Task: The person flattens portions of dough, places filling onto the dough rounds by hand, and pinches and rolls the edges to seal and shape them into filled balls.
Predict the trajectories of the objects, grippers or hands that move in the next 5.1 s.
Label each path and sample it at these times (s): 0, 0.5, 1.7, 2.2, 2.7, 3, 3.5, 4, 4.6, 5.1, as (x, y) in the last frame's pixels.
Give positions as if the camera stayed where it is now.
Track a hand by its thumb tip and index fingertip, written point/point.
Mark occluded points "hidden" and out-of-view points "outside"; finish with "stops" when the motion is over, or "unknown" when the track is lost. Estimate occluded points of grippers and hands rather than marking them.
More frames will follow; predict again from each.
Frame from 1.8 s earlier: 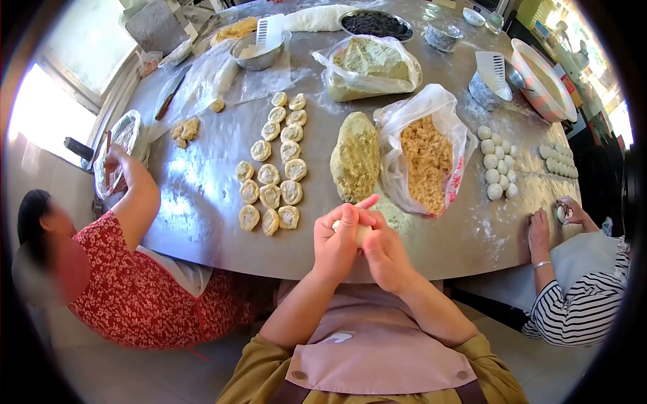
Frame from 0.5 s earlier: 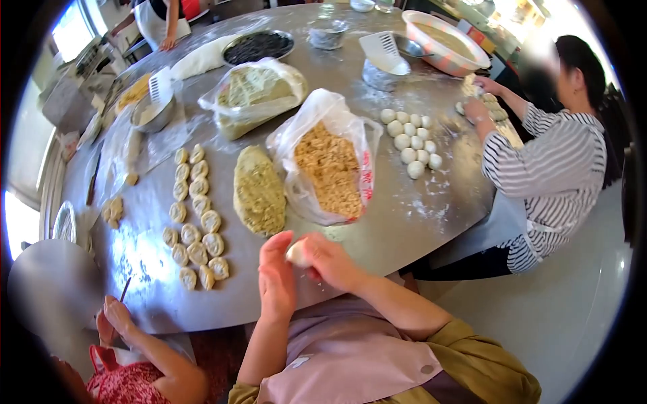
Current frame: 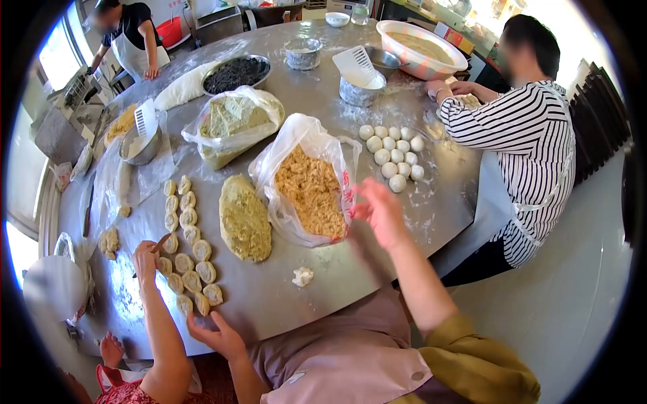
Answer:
pale dough piece with filling: (185, 304) (188, 301) (268, 284) (283, 291) (291, 278) (294, 263) (286, 268) (281, 277) (278, 268) (286, 274)
left hand: (210, 314)/(189, 313) (190, 299)/(179, 301) (256, 274)/(266, 264) (281, 286)/(283, 272) (284, 269)/(295, 262) (275, 251)/(296, 245) (284, 262)/(288, 250) (285, 271)/(291, 258) (279, 265)/(285, 246) (278, 302)/(274, 253)
right hand: (373, 184)/(364, 181) (291, 254)/(292, 242) (271, 280)/(265, 273) (323, 207)/(323, 198) (317, 212)/(317, 210) (294, 262)/(291, 257) (295, 257)/(292, 244) (279, 299)/(275, 261) (283, 256)/(276, 249) (272, 274)/(271, 260)

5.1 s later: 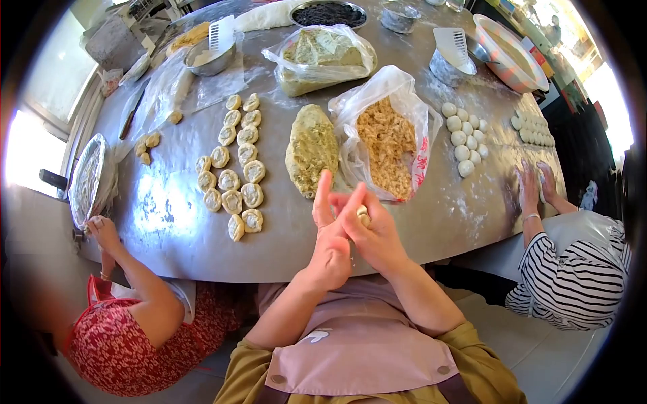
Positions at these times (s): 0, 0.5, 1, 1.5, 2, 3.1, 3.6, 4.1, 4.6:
pale dough piece with filling: (362, 215) (365, 223) (358, 220) (352, 236) (321, 252) (343, 247) (498, 131) (495, 139) (495, 139)
pale dough piece with filling: (236, 227) (236, 227) (236, 227) (236, 227) (236, 227) (236, 227) (236, 227) (247, 232) (248, 239)
left hand: (351, 243)/(355, 189) (395, 275)/(367, 189) (380, 255)/(378, 214) (358, 237)/(357, 228) (308, 215)/(324, 236) (328, 221)/(348, 212) (235, 233)/(219, 232) (255, 233)/(239, 224) (247, 234)/(248, 226)
right hand: (346, 210)/(343, 197) (343, 224)/(367, 169) (361, 193)/(364, 168) (349, 238)/(353, 228) (354, 238)/(354, 223) (350, 228)/(330, 226) (488, 148)/(469, 139) (326, 182)/(324, 155) (321, 198)/(323, 193)

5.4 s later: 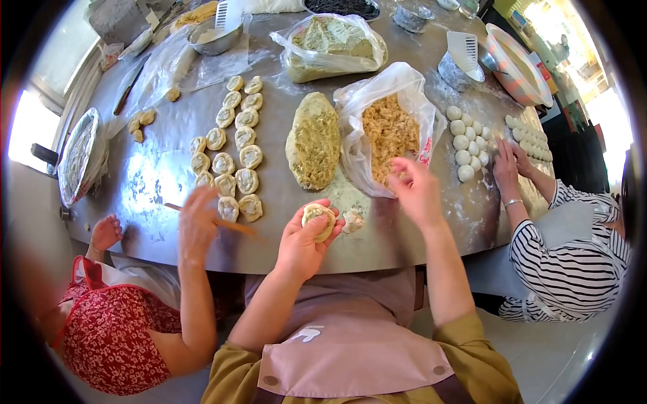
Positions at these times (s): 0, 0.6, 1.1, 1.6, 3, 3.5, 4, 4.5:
pale dough piece with filling: (317, 221) (341, 232) (357, 216) (358, 197) (372, 208) (380, 213) (390, 221) (400, 228)
left hand: (326, 216)/(326, 203) (338, 219)/(350, 212) (352, 202)/(362, 194) (358, 193)/(362, 179) (362, 204)/(366, 185) (357, 201)/(369, 184) (368, 218)/(370, 189) (398, 272)/(372, 187)
right hand: (390, 178)/(394, 161) (389, 170)/(393, 162) (394, 163)/(392, 159) (368, 203)/(366, 187) (353, 226)/(362, 191) (364, 203)/(365, 193) (367, 200)/(357, 179) (353, 224)/(386, 164)

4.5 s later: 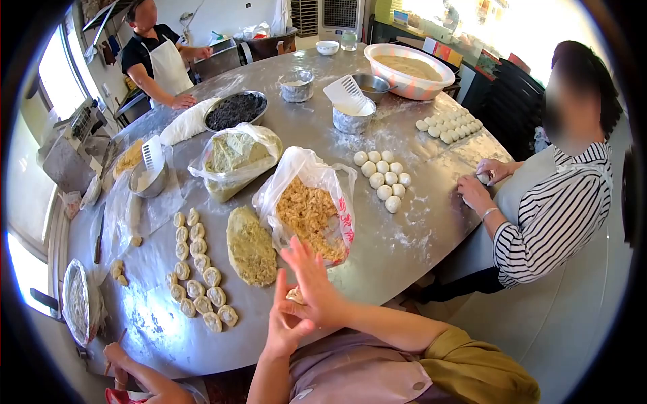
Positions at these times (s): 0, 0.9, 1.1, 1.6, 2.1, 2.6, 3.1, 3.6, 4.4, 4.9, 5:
pale dough piece with filling: (296, 297) (286, 309) (289, 313) (276, 329) (265, 316) (271, 322) (287, 315) (414, 208) (401, 197) stops
pale dough piece with filling: (212, 321) (212, 321) (212, 321) (212, 321) (212, 321) (212, 321) (212, 321) (212, 321) (227, 335) (265, 299) (270, 301)
left hand: (316, 326)/(289, 269) (300, 309)/(296, 304) (302, 312)/(298, 306) (279, 316)/(287, 311) (228, 310)/(254, 309) (245, 312)/(274, 299) (252, 312)/(277, 289) (216, 330)/(198, 333) (221, 331)/(224, 322) (259, 295)/(268, 284) (266, 297)/(272, 285)
right hand: (279, 303)/(287, 251) (285, 315)/(278, 297) (292, 319)/(288, 308) (308, 293)/(302, 287) (279, 319)/(276, 296) (280, 317)/(275, 313) (293, 308)/(284, 309) (428, 203)/(412, 206) (255, 284)/(249, 279) (271, 301)/(267, 295) (280, 298)/(275, 290)

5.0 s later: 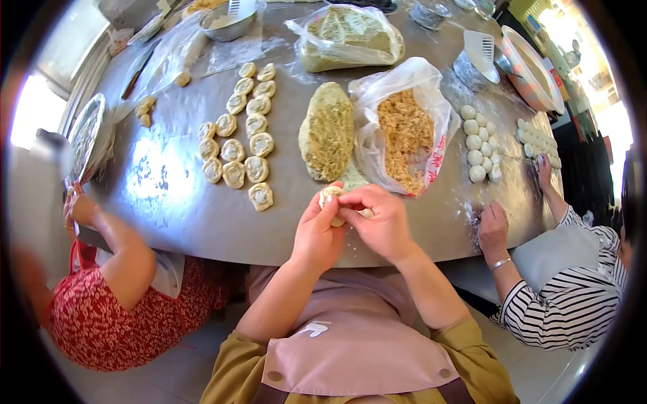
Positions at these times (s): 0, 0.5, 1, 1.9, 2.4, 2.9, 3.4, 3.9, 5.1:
pale dough piece with filling: (333, 203) (336, 214) (354, 210) (362, 195) (364, 197) (355, 194) (368, 205) (363, 222) hidden
left hand: (329, 196)/(340, 185) (341, 209)/(344, 194) (363, 207)/(366, 197) (367, 187)/(375, 182) (361, 190)/(375, 182) (362, 193)/(374, 176) (362, 200)/(375, 179) (375, 246)/(358, 166) (365, 219)/(360, 212)
right hand: (350, 205)/(350, 192) (406, 168)/(406, 155) (407, 161)/(405, 154) (378, 195)/(375, 182) (351, 225)/(365, 171) (365, 188)/(359, 178) (400, 183)/(370, 156) (364, 200)/(375, 166) (365, 226)/(369, 214)

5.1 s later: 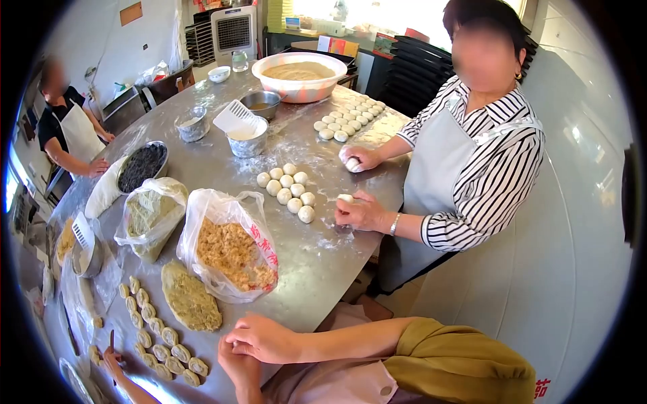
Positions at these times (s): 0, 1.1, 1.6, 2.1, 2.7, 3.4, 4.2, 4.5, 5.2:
pale dough piece with filling: hidden (235, 374) (231, 368) (209, 356) (209, 363) (207, 359) (319, 219) (315, 178) (315, 178)
left hand: (248, 336)/(242, 335) (209, 364)/(223, 364) (211, 354)/(224, 346) (180, 360)/(195, 334) (182, 371)/(192, 343) (201, 353)/(214, 343) (191, 379)/(177, 378) (194, 377)/(184, 384) (194, 381)/(194, 370)
right hand: (237, 349)/(232, 341) (250, 343)/(247, 337) (236, 346)/(229, 330) (213, 358)/(210, 345) (213, 347)/(216, 353) (212, 359)/(204, 354) (331, 208)/(320, 220) (306, 228)/(304, 230) (215, 316)/(202, 302)

